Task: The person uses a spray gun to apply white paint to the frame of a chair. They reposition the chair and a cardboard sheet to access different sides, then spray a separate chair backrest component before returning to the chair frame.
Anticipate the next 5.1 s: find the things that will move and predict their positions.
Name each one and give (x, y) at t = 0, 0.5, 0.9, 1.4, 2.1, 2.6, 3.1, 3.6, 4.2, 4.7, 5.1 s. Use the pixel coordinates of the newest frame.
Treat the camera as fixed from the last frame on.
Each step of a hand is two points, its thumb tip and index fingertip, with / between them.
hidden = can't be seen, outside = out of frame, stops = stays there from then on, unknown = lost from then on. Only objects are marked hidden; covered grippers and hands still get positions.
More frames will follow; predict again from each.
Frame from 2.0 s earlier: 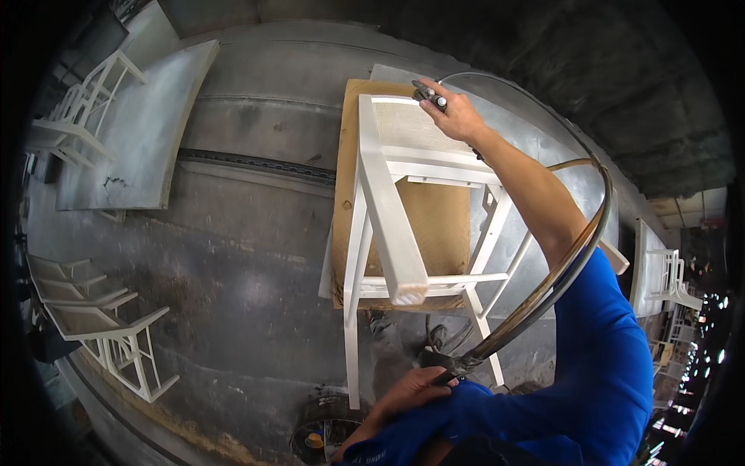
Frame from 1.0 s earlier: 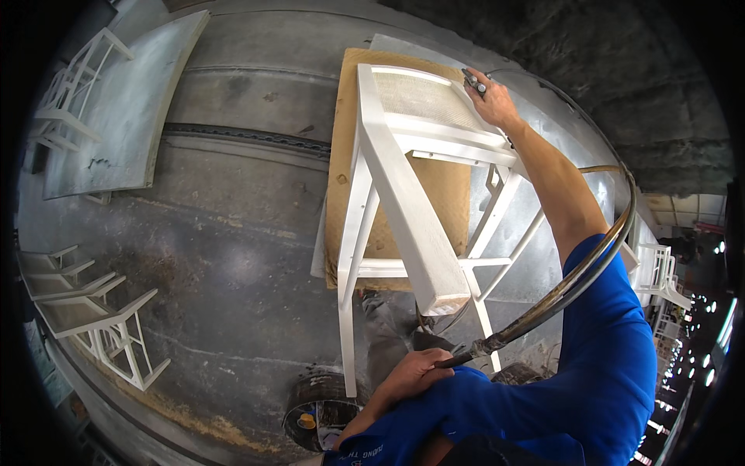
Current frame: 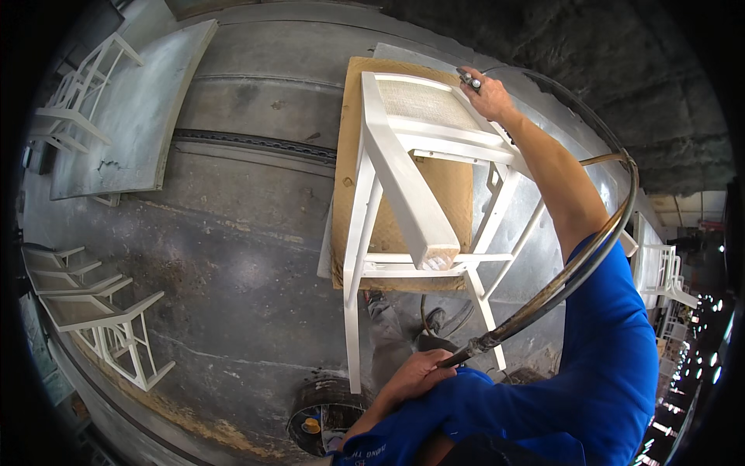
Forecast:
metal spray gun: (469, 79) (614, 181) (581, 293) (596, 282) (575, 333) (623, 372) (618, 306) (574, 298) (582, 288) (568, 298) (556, 304)
spray gun hoses: (536, 312) (570, 446) (559, 450) outside outside outside (592, 406) (592, 373) (594, 371) (591, 371) (588, 369)
left hand: (454, 372)/(454, 362) (478, 392)/(484, 386) (483, 426)/(485, 421) (465, 443)/(467, 436) (460, 452)/(462, 446) (484, 432)/(488, 428) (536, 401)/(543, 397) (547, 397)/(553, 389) (550, 396)/(555, 387) (549, 396)/(553, 389) (548, 399)/(549, 393)
right hand: (461, 85)/(462, 69) (600, 194)/(596, 136) (566, 309)/(583, 264) (583, 296)/(595, 258) (562, 344)/(583, 310) (617, 380)/(635, 355) (612, 314)/(623, 290) (572, 305)/(575, 285) (579, 297)/(582, 275) (565, 307)/(566, 287) (554, 313)/(551, 295)

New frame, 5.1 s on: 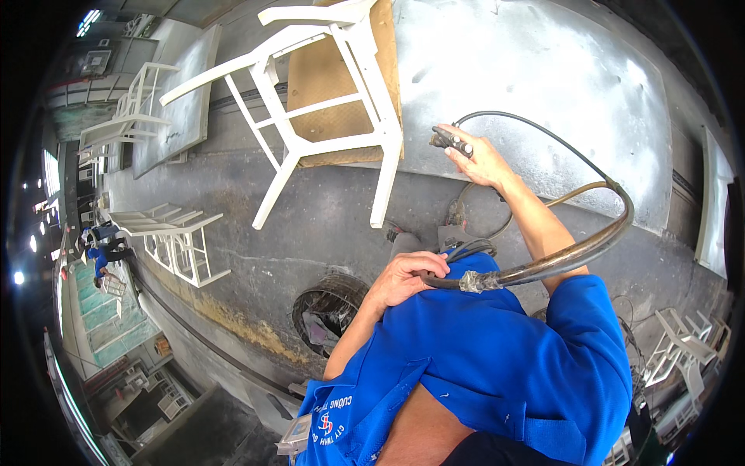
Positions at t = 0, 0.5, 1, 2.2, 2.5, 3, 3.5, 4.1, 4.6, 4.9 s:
metal spray gun: (452, 141) (438, 125) (438, 86) (378, 149) (391, 208) (333, 190) (221, 170) (228, 198) (185, 181) (244, 190)
spray gun hoses: (545, 267) (543, 268) (546, 280) (384, 393) (384, 388) (299, 378) (225, 321) (238, 328) (218, 334) (247, 336)
left hand: (441, 287)/(443, 276) (436, 288)/(441, 277) (441, 287)/(444, 278) (340, 315)/(341, 309) (324, 306)/(325, 299) (287, 279)/(286, 273) (239, 272)/(239, 268) (241, 275)/(241, 271) (239, 285)/(242, 278) (238, 286)/(241, 281)
right hand: (448, 152)/(440, 129) (433, 135)/(424, 108) (434, 98)/(426, 71) (369, 166)/(366, 123) (382, 221)/(387, 185) (328, 203)/(332, 167) (218, 183)/(223, 155) (226, 210)/(226, 182) (188, 187)/(175, 165) (240, 198)/(242, 173)

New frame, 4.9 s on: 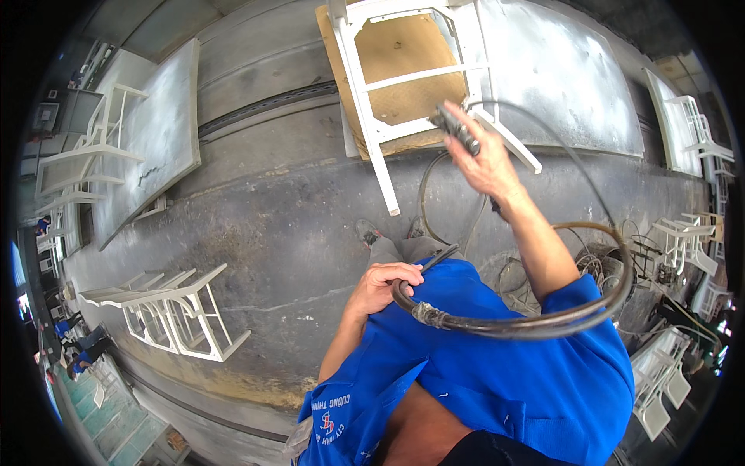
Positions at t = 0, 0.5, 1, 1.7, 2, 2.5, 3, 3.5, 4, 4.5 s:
metal spray gun: (456, 128) (477, 163) (459, 174) (373, 198) (337, 169) (324, 123) (314, 133) (312, 147) (294, 126) (319, 182)
spray gun hoses: (512, 329) (504, 326) (504, 320) (371, 366) (318, 357) (274, 335) (274, 330) (276, 331) (266, 333) (282, 349)
left hand: (417, 294)/(419, 284) (410, 294)/(413, 284) (411, 289)/(415, 277) (306, 281)/(310, 274) (264, 276)/(264, 269) (238, 267)/(242, 260) (235, 263)/(237, 256) (236, 262)/(236, 256) (236, 267)/(237, 259) (241, 276)/(242, 271)
right hand: (447, 141)/(447, 108) (470, 166)/(479, 145) (453, 181)/(460, 157) (377, 204)/(390, 174) (330, 177)/(342, 150) (320, 131)/(323, 101) (312, 141)/(314, 111) (307, 152)/(314, 124) (290, 134)/(294, 103) (313, 185)/(324, 160)

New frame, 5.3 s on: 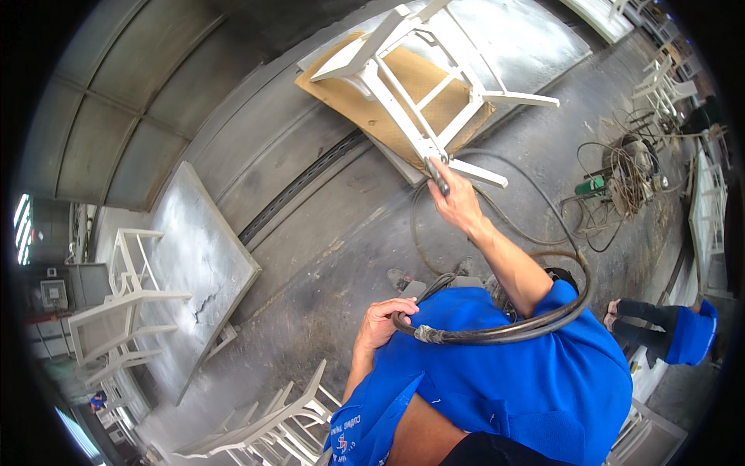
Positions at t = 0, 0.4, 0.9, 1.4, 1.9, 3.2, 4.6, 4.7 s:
metal spray gun: (436, 175) (550, 233) (657, 326) (639, 258) (636, 222) (650, 168) hidden hidden
spray gun hoses: (501, 334) (549, 354) (611, 392) (607, 388) (620, 363) (645, 233) hidden hidden
left hand: (413, 319)/(415, 309) (488, 295)/(483, 291) (612, 347)/(610, 337) (560, 330)/(564, 320) (549, 279)/(553, 269) (631, 213)/(629, 210) (475, 188)/(451, 188) (475, 188)/(456, 204)
right hand: (432, 184)/(432, 155) (544, 238)/(556, 215) (655, 331)/(667, 326) (637, 263)/(649, 248) (631, 221)/(644, 212) (645, 167)/(651, 163) (600, 107)/(598, 107) (570, 22)/(563, 19)

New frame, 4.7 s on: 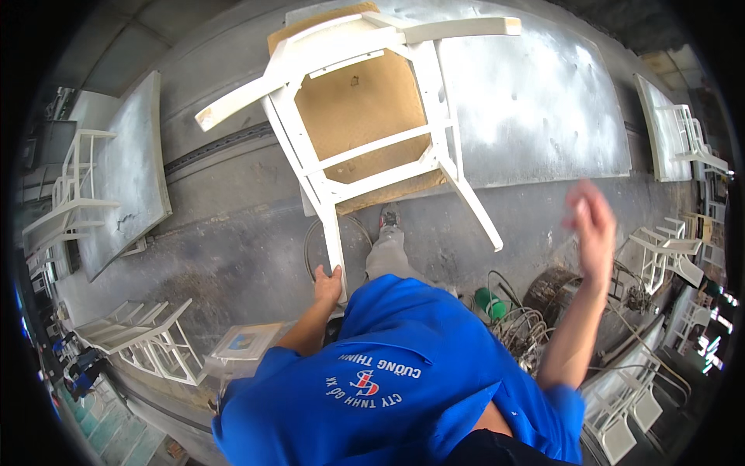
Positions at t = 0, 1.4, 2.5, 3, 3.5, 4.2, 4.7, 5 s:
white chair with cane backrest: (365, 126) (380, 150) (383, 175) (396, 165) (398, 141) (403, 93) (457, 39) (528, 9)
left hand: (339, 267)/(319, 264) (355, 277)/(343, 282) (453, 161)/(436, 155) (431, 190)/(425, 188) (392, 202)/(390, 207) (342, 88)/(347, 79) (401, 16)/(400, 8) (549, 4)/outside
right hand: (579, 204)/(579, 185) (525, 110)/(522, 79) (599, 201)/(590, 173) (595, 194)/(581, 166) (570, 139)/(549, 108) (580, 198)/(570, 153) (617, 228)/(618, 188) (594, 193)/(616, 170)

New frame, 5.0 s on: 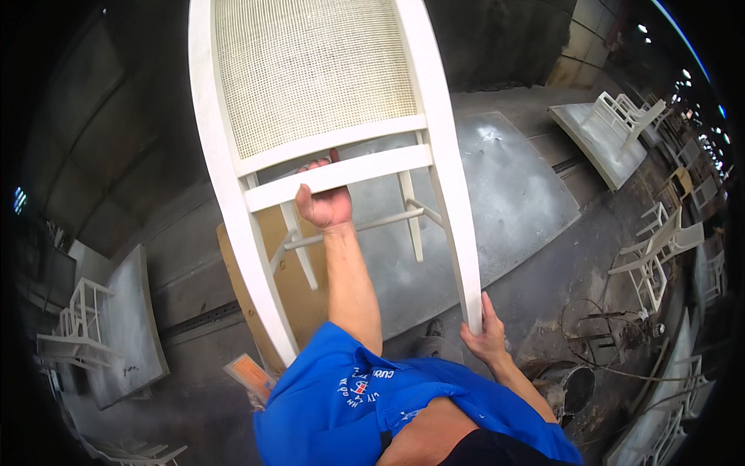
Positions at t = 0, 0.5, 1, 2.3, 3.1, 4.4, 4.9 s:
white chair with cane backrest: (335, 175) (408, 186) (415, 170) (421, 167) stops
brown cardboard sheet: (285, 285) (285, 285) (285, 285) (285, 285) (285, 300) (287, 319) (246, 304)
left hand: (303, 190)/(302, 173) (401, 229)/(406, 219) (351, 219)/(322, 203) (364, 355)/(360, 360) (320, 350)/(327, 361) (286, 358)/(288, 349) (233, 377)/(240, 362)
right hand: (462, 324)/(480, 288) (471, 281)/(476, 266) (463, 256)/(474, 239) (496, 310)/(497, 303) (433, 305)/(443, 299) (356, 326)/(336, 315) (253, 313)/(251, 304)

